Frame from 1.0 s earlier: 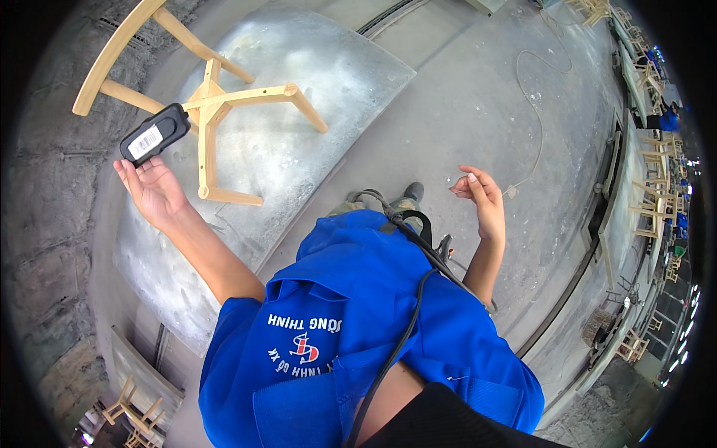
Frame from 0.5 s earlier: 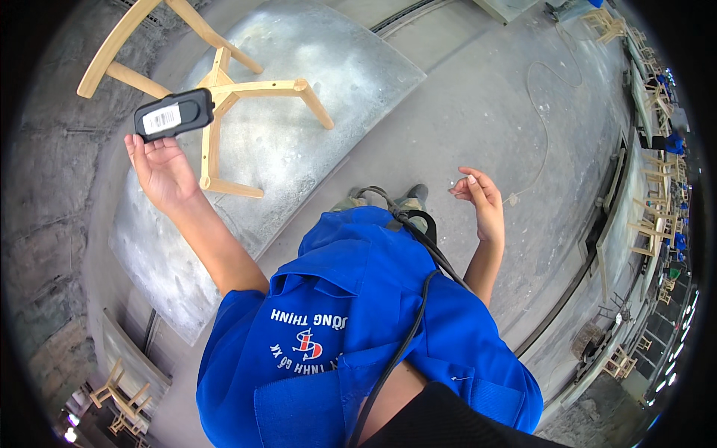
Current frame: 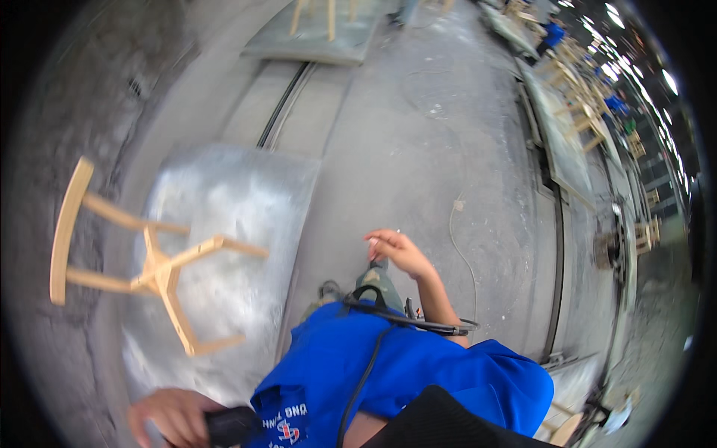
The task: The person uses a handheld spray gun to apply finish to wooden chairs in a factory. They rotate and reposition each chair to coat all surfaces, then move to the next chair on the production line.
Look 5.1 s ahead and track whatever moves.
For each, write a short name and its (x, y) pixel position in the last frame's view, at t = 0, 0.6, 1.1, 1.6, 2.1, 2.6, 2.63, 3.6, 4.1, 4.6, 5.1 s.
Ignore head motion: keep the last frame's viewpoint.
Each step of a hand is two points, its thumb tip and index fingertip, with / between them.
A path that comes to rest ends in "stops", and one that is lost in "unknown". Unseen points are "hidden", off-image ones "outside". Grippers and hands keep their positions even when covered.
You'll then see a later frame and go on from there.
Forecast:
black device with white barcode label: (232, 426) hidden hidden hidden hidden (267, 171) stops
looped black cable: (431, 325) (431, 325) (431, 325) (431, 325) (431, 325) (431, 325) (431, 325) (413, 199) (395, 186) (398, 174) (385, 180)
left hand: outside/(147, 435) (267, 349)/(293, 315) (278, 308)/(303, 266) (296, 267)/(327, 224) (344, 161)/(351, 167) (374, 207)/(369, 209) (370, 205)/(365, 206) (329, 173)/(322, 178) (386, 147)/(381, 160) (406, 142)/(402, 145) (391, 153)/(388, 159)
right hand: (373, 241)/(364, 240) (365, 228)/(356, 229) (377, 217)/(368, 219) (408, 207)/(399, 211) (437, 192)/(427, 196) (443, 177)/(430, 185) (441, 174)/(429, 183) (369, 164)/(367, 180) (367, 163)/(366, 177) (374, 160)/(373, 169) (401, 129)/(401, 135)

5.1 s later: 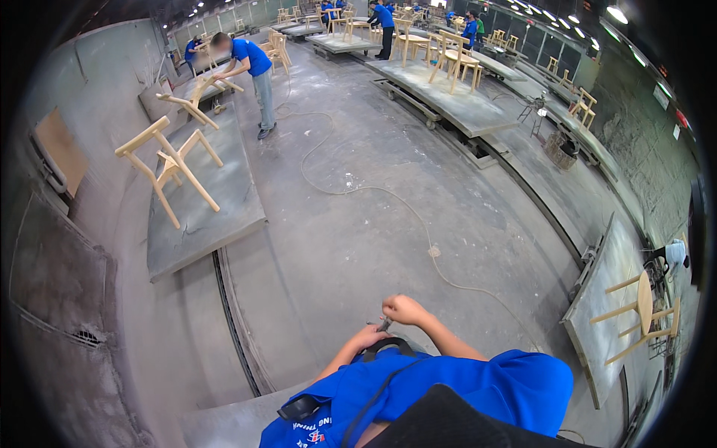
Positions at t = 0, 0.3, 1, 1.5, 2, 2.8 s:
left hand: (391, 336)/(391, 336) (390, 342)/(388, 347) (359, 352)/(357, 355) (354, 351)/(353, 353) stops
right hand: (384, 310)/(386, 311) (363, 336)/(367, 336) (365, 350)/(370, 350) (362, 346)/(366, 346) stops

